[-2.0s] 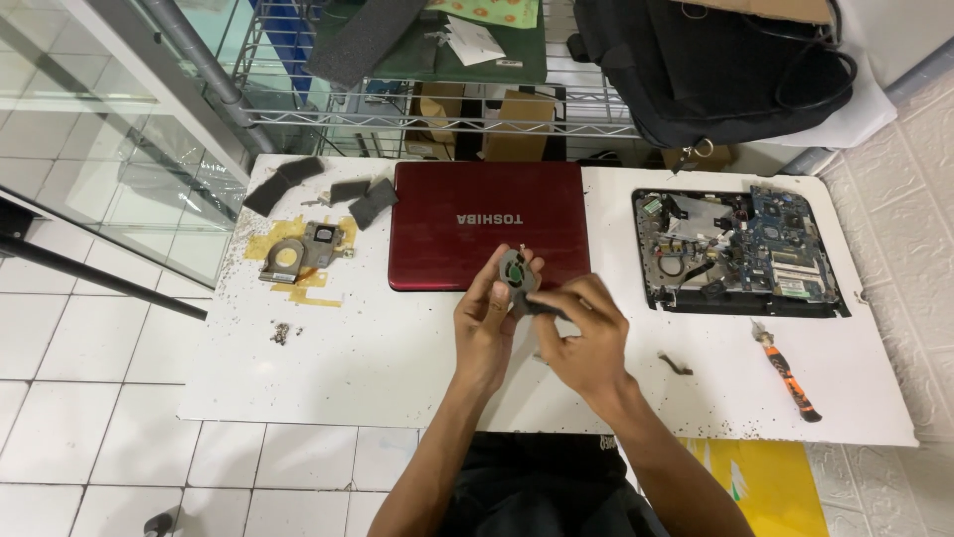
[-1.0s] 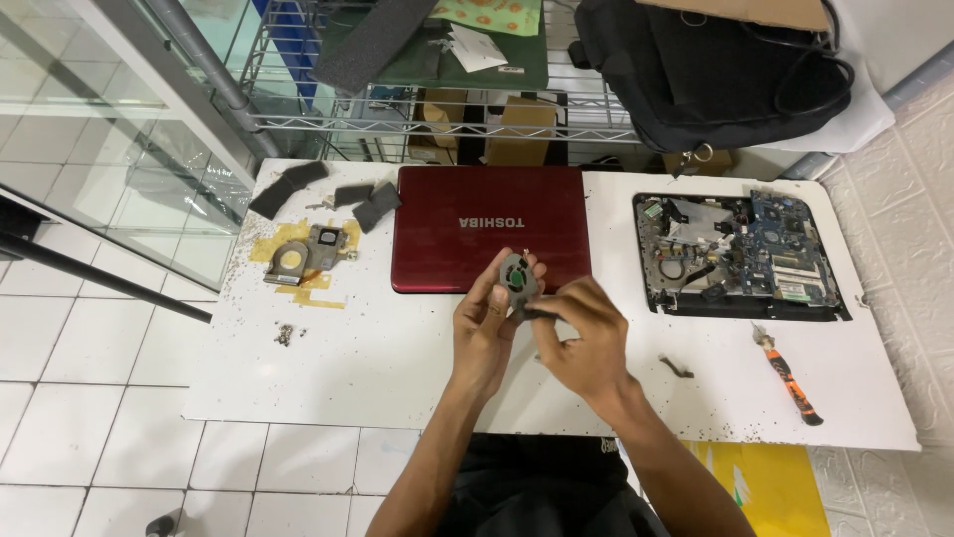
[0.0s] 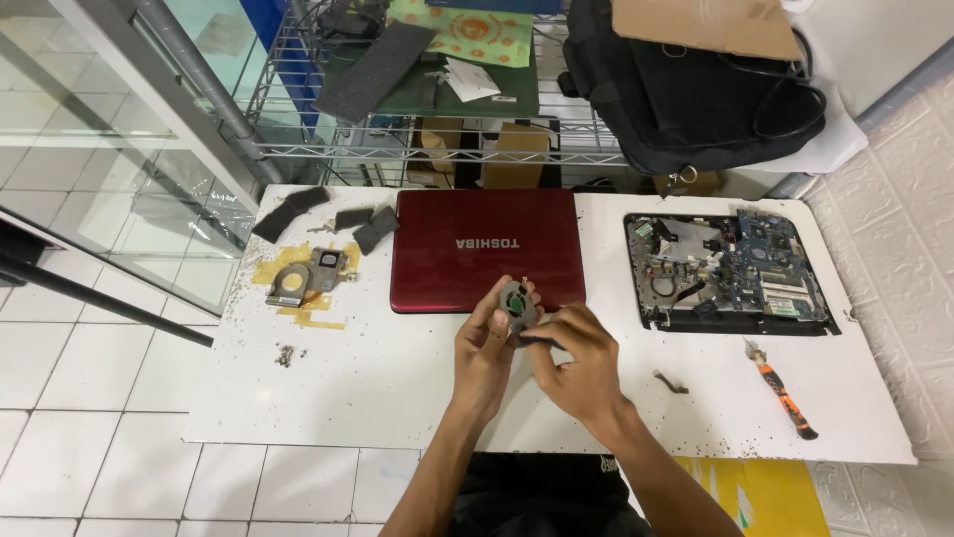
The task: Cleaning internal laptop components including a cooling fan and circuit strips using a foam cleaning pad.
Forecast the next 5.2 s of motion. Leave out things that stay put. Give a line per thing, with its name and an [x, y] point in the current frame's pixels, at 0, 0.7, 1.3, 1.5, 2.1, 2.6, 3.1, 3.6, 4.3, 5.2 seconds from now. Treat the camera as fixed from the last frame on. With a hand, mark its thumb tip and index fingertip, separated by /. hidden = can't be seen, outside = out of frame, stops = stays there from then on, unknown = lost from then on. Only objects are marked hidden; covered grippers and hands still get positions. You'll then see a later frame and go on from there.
dark foam cleaning pad: [534, 339] [537, 305] [518, 307] [523, 335] [534, 346] [521, 341] [516, 324] [514, 313] [539, 321] [537, 332]
right hand: [548, 322]/[525, 321] [556, 306]/[531, 295] [537, 313]/[514, 305] [529, 332]/[513, 337] [538, 333]/[521, 336] [533, 334]/[513, 337] [528, 326]/[507, 324] [535, 324]/[513, 316] [551, 318]/[527, 312] [546, 324]/[523, 321]

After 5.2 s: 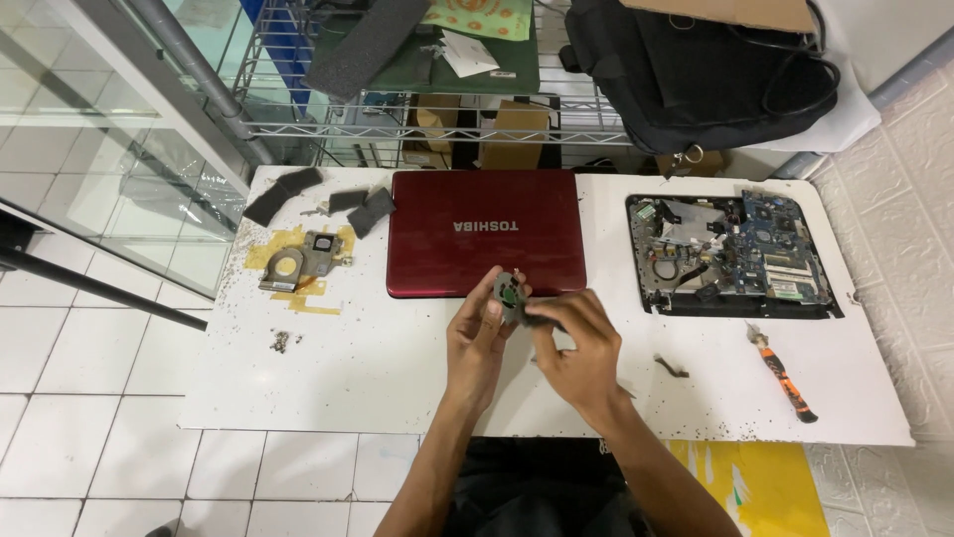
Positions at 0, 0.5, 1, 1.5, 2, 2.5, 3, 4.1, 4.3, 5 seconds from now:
small laptop cooling fan: [508, 295] [507, 296] [506, 292] [508, 291] [505, 290] [511, 299] [510, 294] [484, 300] [427, 302] [216, 329]
dark foam cleaning pad: [540, 319] [528, 306] [519, 309] [520, 309] [518, 315] [540, 311] [518, 319] [489, 318] [509, 320] [540, 341]
left hand: [499, 301]/[500, 267] [494, 301]/[496, 269] [496, 299]/[495, 267] [497, 298]/[495, 266] [493, 299]/[492, 269] [499, 305]/[500, 271] [499, 307]/[503, 272] [478, 316]/[481, 281] [421, 315]/[419, 278] [239, 333]/[207, 304]
right hand: [549, 311]/[525, 308] [544, 308]/[518, 301] [535, 312]/[511, 298] [539, 312]/[513, 302] [533, 315]/[512, 310] [554, 305]/[529, 301] [534, 318]/[506, 314] [523, 305]/[496, 304] [527, 315]/[502, 317] [542, 340]/[530, 332]

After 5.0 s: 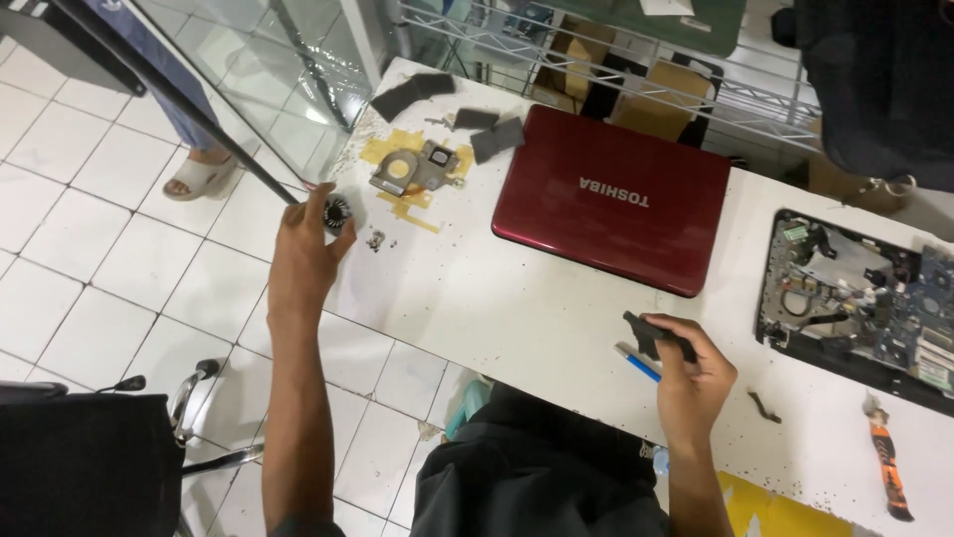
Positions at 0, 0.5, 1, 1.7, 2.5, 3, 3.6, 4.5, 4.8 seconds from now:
small laptop cooling fan: [337, 213] [348, 207] [386, 186] [401, 168] stops
dark foam cleaning pad: [656, 336] [546, 349] [559, 325] [559, 325] [594, 345] [764, 375] [709, 208] [700, 126] [591, 227]
left hand: [353, 224]/[333, 186] [362, 216]/[336, 179] [399, 192]/[377, 167] [412, 181]/[395, 155] [427, 172]/[405, 144] [635, 264]/[654, 256] [601, 211]/[610, 182] [550, 219]/[591, 166] [549, 223]/[583, 159]
right hand: [659, 336]/[648, 322] [547, 346]/[538, 328] [560, 318]/[559, 296] [560, 325]/[559, 302] [611, 339]/[613, 324] [774, 380]/[771, 374] [720, 210]/[712, 199] [704, 140]/[690, 123] [603, 245]/[592, 229]

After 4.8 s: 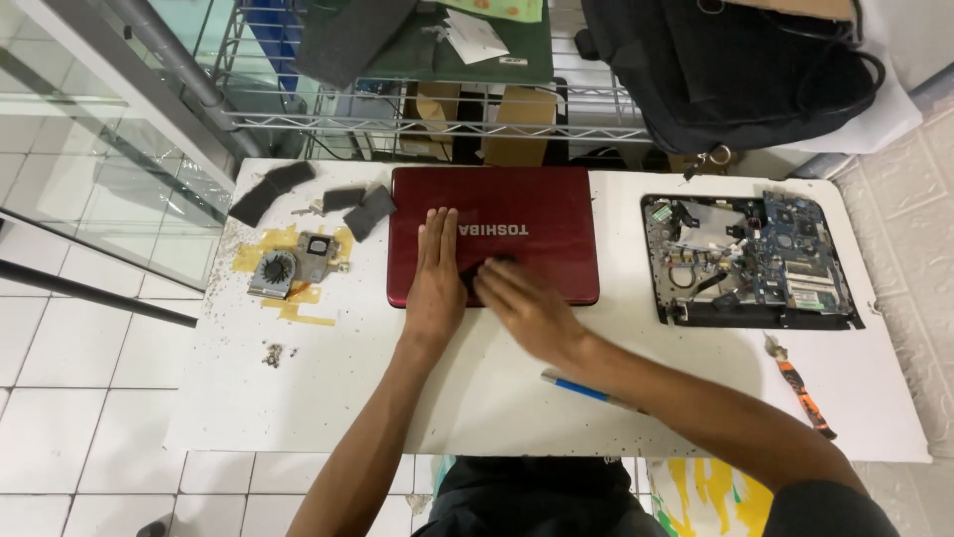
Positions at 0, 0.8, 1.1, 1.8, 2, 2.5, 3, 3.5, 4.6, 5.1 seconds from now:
dark foam cleaning pad: [480, 274] [437, 285] [560, 166] [527, 152] [525, 185] [733, 230] [858, 372] [816, 366] [805, 365] [800, 366]
small bent dark strip: [691, 381] [691, 381] [691, 381] [691, 381] [691, 381] [691, 381] [691, 381] [691, 381] [502, 206] hidden
left hand: [444, 278]/[452, 213] [387, 250]/[430, 203] [397, 240]/[453, 261] [446, 243]/[482, 258] [454, 246]/[484, 257] [497, 274]/[524, 275] [661, 337]/[662, 331] [702, 381]/[697, 378] [508, 214]/[507, 210] [454, 94]/[462, 104]
right hand: [496, 287]/[482, 276] [467, 290]/[445, 273] [570, 173]/[574, 169] [555, 145]/[544, 145] [556, 180]/[546, 184] [742, 236]/[749, 236] [861, 380]/[859, 388] [825, 379]/[822, 374] [814, 376]/[817, 373] [810, 374]/[816, 386]

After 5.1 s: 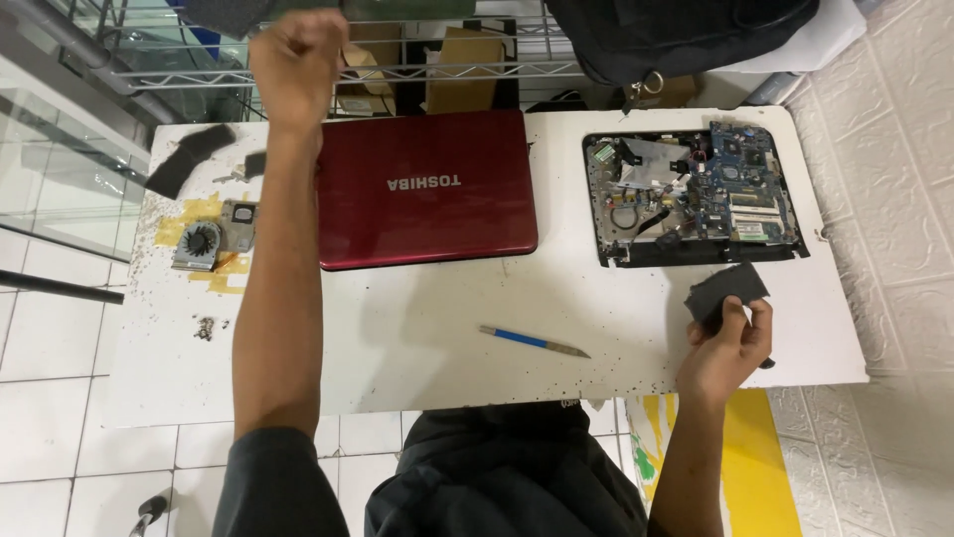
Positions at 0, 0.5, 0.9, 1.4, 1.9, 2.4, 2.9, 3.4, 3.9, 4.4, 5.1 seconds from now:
dark foam cleaning pad: [724, 294] [731, 290] [731, 286] [728, 285] [737, 281] [740, 282] [653, 289] [610, 234] [554, 193] [523, 140] [524, 155]
narrow circuit strip with ribbon cable: [663, 224] [663, 224] [663, 224] [654, 199] [658, 198] [661, 193] [680, 216] [611, 241] [539, 178] [491, 145] [478, 144]
left hand: [334, 22]/[345, 34] [539, 108]/[555, 96] [654, 238]/[660, 208] [639, 205]/[648, 193] [667, 174]/[670, 173] [668, 164]/[668, 165] [694, 176]/[684, 177] [549, 208]/[561, 175] [507, 219]/[509, 219] [451, 178]/[455, 187] [436, 165]/[448, 169]
right hand: [734, 301]/[739, 312] [741, 297]/[745, 305] [744, 296]/[735, 289] [742, 296]/[738, 290] [747, 289]/[750, 297] [748, 291]/[770, 288] [677, 281]/[646, 282] [626, 234]/[609, 225] [538, 186]/[544, 170] [518, 144]/[527, 122] [524, 158]/[522, 149]

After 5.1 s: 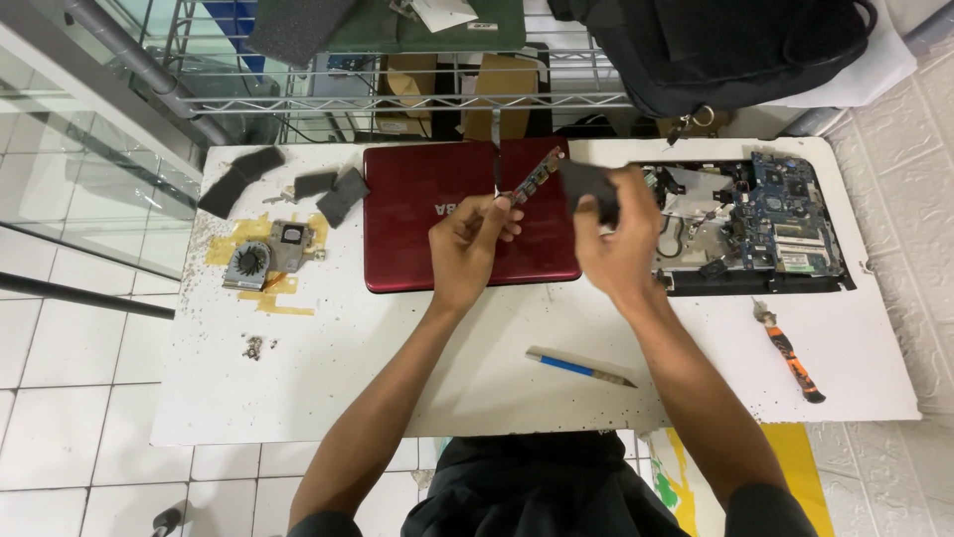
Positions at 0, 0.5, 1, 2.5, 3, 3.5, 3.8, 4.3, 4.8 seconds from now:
dark foam cleaning pad: [587, 191] [528, 220] [538, 229] [597, 173] [532, 200] [558, 188] [553, 201] [523, 211] [515, 209]
narrow circuit strip with ribbon cable: [537, 178] [540, 173] [528, 171] [513, 160] [518, 156] [505, 156] [516, 167] [509, 165] [508, 166]
left hand: [504, 201]/[515, 204] [503, 206]/[508, 196] [516, 215]/[517, 218] [505, 209]/[501, 216] [511, 206]/[514, 213] [504, 204]/[501, 216] stops
right hand: [587, 194]/[586, 186] [519, 216]/[533, 232] [541, 223]/[532, 211] [579, 182]/[592, 170] [540, 197]/[524, 192] [556, 194]/[536, 191] [553, 199]/[536, 190] [539, 211]/[523, 199] [528, 212]/[512, 201]

